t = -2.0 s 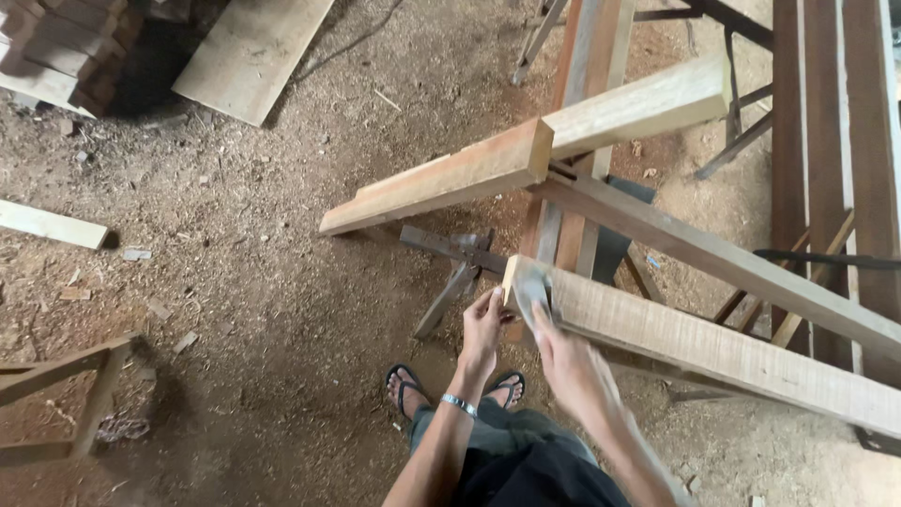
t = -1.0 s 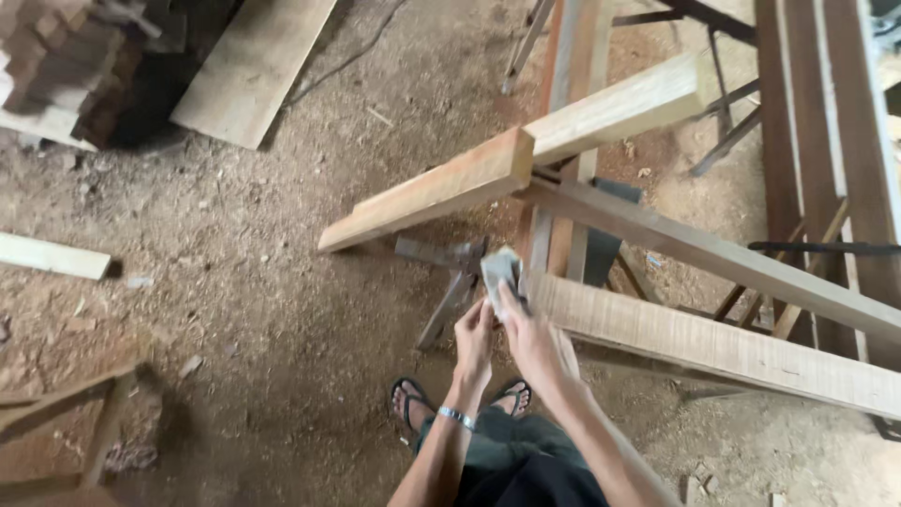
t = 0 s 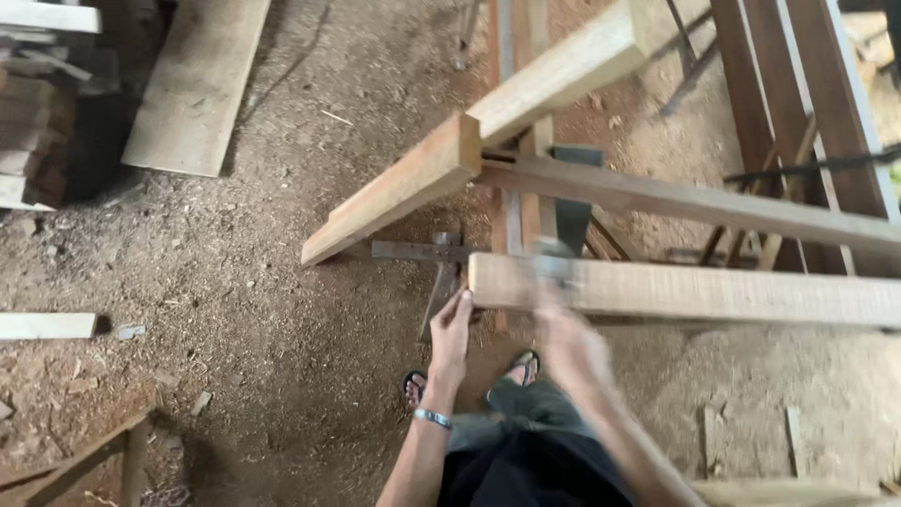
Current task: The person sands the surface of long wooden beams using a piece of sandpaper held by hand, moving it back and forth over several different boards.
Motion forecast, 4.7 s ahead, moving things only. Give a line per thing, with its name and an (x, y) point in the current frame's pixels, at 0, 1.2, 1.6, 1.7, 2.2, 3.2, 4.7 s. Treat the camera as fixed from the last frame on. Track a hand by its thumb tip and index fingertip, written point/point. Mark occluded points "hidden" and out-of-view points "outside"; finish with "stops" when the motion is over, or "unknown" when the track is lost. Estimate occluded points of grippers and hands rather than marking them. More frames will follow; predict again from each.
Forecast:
folded gray sandpaper: (550, 270) (615, 309) (760, 347) (812, 373) (855, 365) (724, 343) outside
long pale wooden plank: (697, 293) (646, 325) (641, 333) (639, 339) (640, 331) (701, 360) (761, 364)
left hand: (458, 294)/(463, 285) (361, 308)/(366, 300) (341, 300)/(349, 298) (346, 301)/(336, 287) (487, 350)/(490, 309) (659, 393)/(678, 343) (772, 396)/(779, 336)
right hand: (555, 315)/(546, 330) (606, 343)/(598, 350) (754, 368)/(740, 353) (799, 384)/(767, 390) (837, 416)/(844, 400) (797, 439)/(788, 403) outside

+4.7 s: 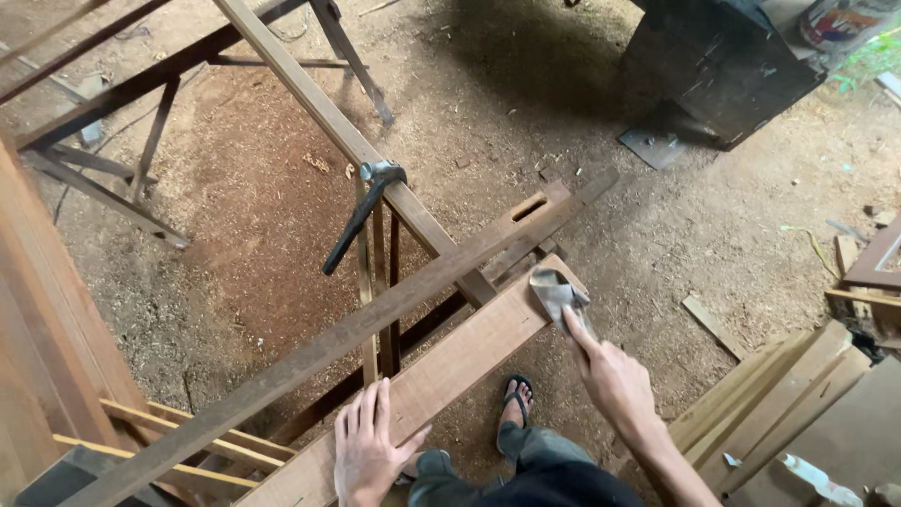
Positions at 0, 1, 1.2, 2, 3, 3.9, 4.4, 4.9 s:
folded gray sandpaper: (558, 296) (537, 273) (560, 269) (550, 235) (513, 271) (543, 230) (516, 285) (563, 241)
long pale wooden plank: (373, 427) (363, 410) (369, 408) (375, 404) (383, 403) (377, 393) (383, 399) (385, 389)
left hand: (423, 430)/(377, 382) (410, 419)/(365, 371) (409, 416)/(362, 369) (470, 375)/(430, 315) (474, 362)/(438, 302) (474, 365)/(438, 305) stops
right hand: (563, 333)/(560, 299) (559, 314)/(554, 283) (575, 314)/(570, 283) (551, 293)/(544, 262) (540, 284)/(529, 257) (544, 284)/(542, 256) (551, 308)/(540, 278) (552, 298)/(548, 265)

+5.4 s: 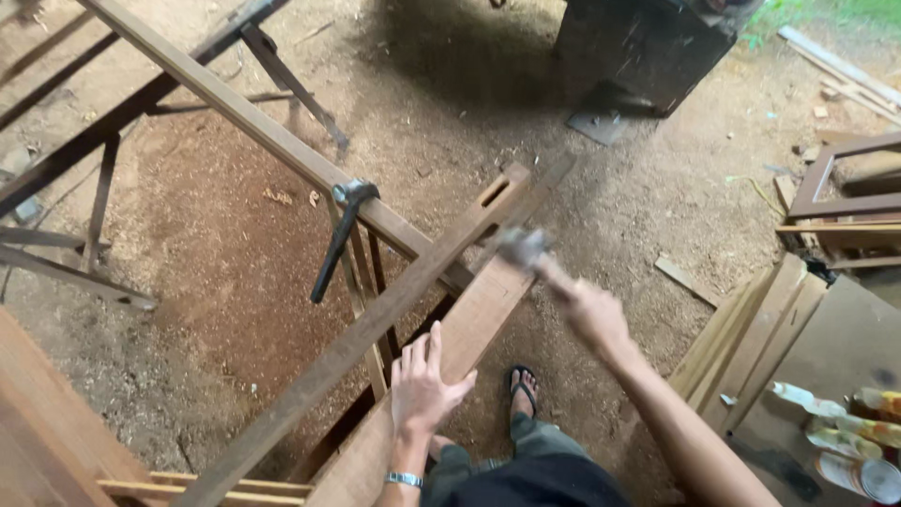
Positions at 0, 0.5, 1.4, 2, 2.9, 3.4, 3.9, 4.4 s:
folded gray sandpaper: (522, 249) (490, 304) (566, 223) (518, 260) (544, 232) (483, 302) (536, 241) (645, 226)
long pale wooden plank: (397, 418) (394, 431) (395, 430) (396, 429) (397, 423) (398, 426) (388, 434) (386, 443)
right hand: (537, 301)/(520, 276) (528, 315)/(509, 300) (579, 261)/(570, 236) (548, 291)/(537, 277) (537, 295)/(530, 273) (533, 309)/(511, 294) (540, 315)/(527, 301) (642, 258)/(638, 240)

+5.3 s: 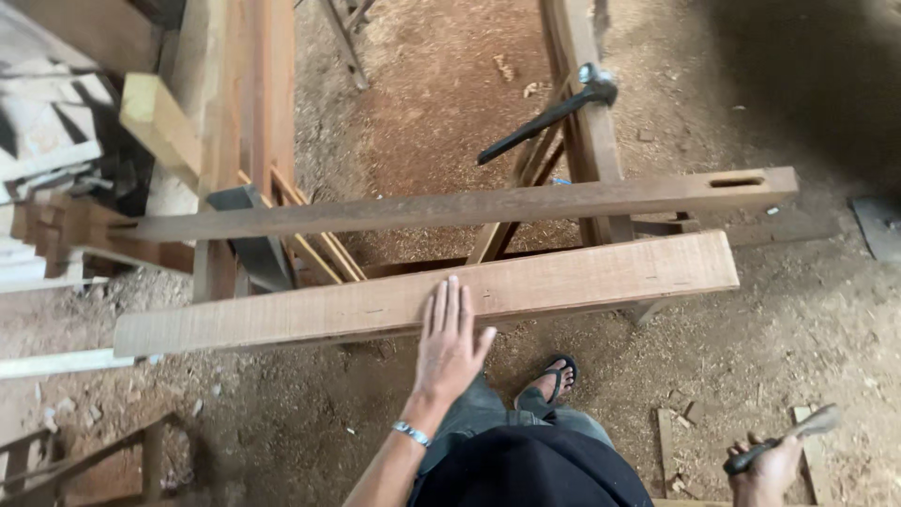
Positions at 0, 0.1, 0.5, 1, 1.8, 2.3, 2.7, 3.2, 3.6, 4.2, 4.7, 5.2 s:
folded gray sandpaper: (802, 427) (780, 403) (768, 350) (756, 382) (571, 374) (559, 325) (479, 267) (419, 294) (467, 320) (516, 304) (554, 264) (677, 236)
long pale wooden plank: (436, 299) (445, 293) (453, 285) (445, 294) (399, 258) (411, 273) (410, 275) (410, 282) (410, 282) (410, 282) (420, 291) (412, 278)
left hand: (506, 326)/(479, 283) (515, 324)/(488, 281) (477, 315)/(457, 274) (388, 300)/(398, 260) (340, 277)/(330, 232) (336, 293)/(325, 254) (340, 304)/(336, 255) (400, 287)/(422, 269) (452, 319)/(469, 305) (486, 311)/(496, 294) (405, 312)/(385, 265) (371, 286)/(363, 242)
right hand: (807, 425)/(786, 421) (778, 403)/(772, 397) (753, 348)/(753, 349) (744, 385)/(745, 380) (566, 414)/(555, 404) (532, 366)/(566, 338) (472, 334)/(487, 292) (432, 364)/(448, 321) (490, 376)/(519, 322) (539, 369)/(554, 317) (605, 305)/(606, 277) (646, 277)/(675, 249)

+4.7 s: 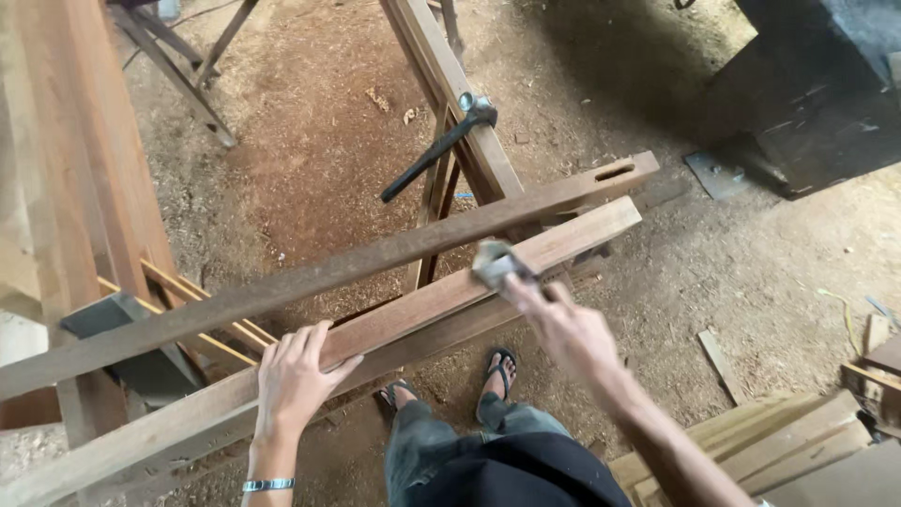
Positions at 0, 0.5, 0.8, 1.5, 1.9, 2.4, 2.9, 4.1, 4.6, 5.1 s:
folded gray sandpaper: (498, 266) (589, 215) (627, 293) (587, 325) (588, 304) (530, 209) (564, 214) (417, 309) (419, 308) (420, 322)
long pale wooden plank: (369, 331) (360, 319) (304, 326) (304, 326) (304, 326) (311, 322) (320, 335) (309, 333) stops
left hand: (370, 354)/(336, 313) (327, 339)/(304, 297) (167, 351)/(182, 334) (395, 402)/(443, 399) (435, 397)/(452, 389) (266, 366)/(236, 324) (265, 368)/(243, 335) (389, 282)/(419, 274) (394, 312)/(407, 279) (383, 320)/(408, 295)
right hand: (553, 289)/(546, 265) (576, 256)/(591, 226) (606, 324)/(631, 303) (578, 351)/(601, 326) (571, 337)/(594, 306) (488, 270)/(497, 270) (546, 259)/(561, 240) (446, 338)/(445, 321) (453, 344)/(454, 331) (435, 350)/(439, 331)

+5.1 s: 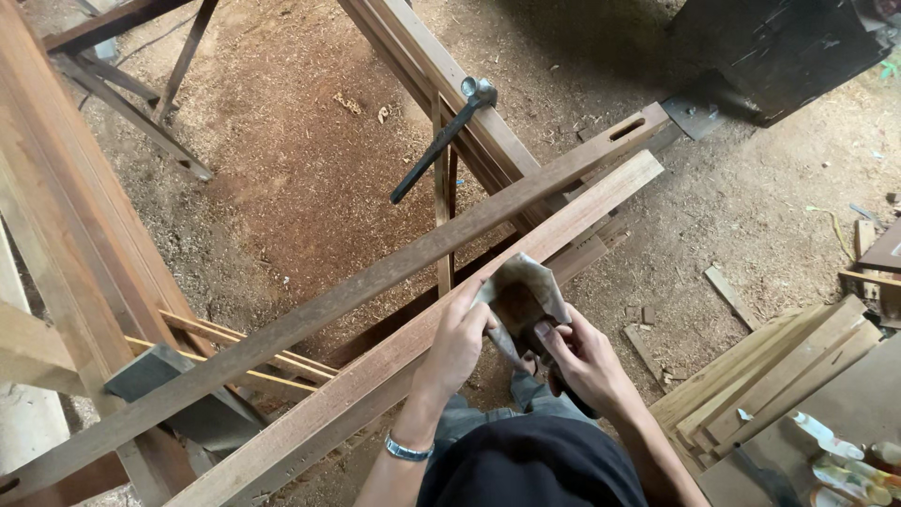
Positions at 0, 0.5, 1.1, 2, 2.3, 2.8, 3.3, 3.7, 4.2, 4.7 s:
folded gray sandpaper: (524, 306) (535, 313) (539, 310) (498, 304) (493, 301) (501, 304) (497, 300) (492, 312) (493, 309) (495, 318)
left hand: (494, 309)/(507, 283) (512, 314)/(515, 301) (513, 314)/(524, 305) (488, 293)/(492, 293) (487, 283)/(494, 285) (489, 285)/(498, 283) (500, 306)/(502, 290) (472, 276)/(492, 288) (477, 292)/(493, 280) (481, 300)/(494, 288)
right hand: (544, 328)/(537, 312) (545, 331)/(544, 331) (563, 310)/(557, 298) (516, 346)/(502, 295) (506, 374)/(507, 297) (514, 330)/(529, 317) (522, 312)/(541, 316) (510, 331)/(531, 322) (518, 327)/(541, 315) (525, 329)/(549, 321)

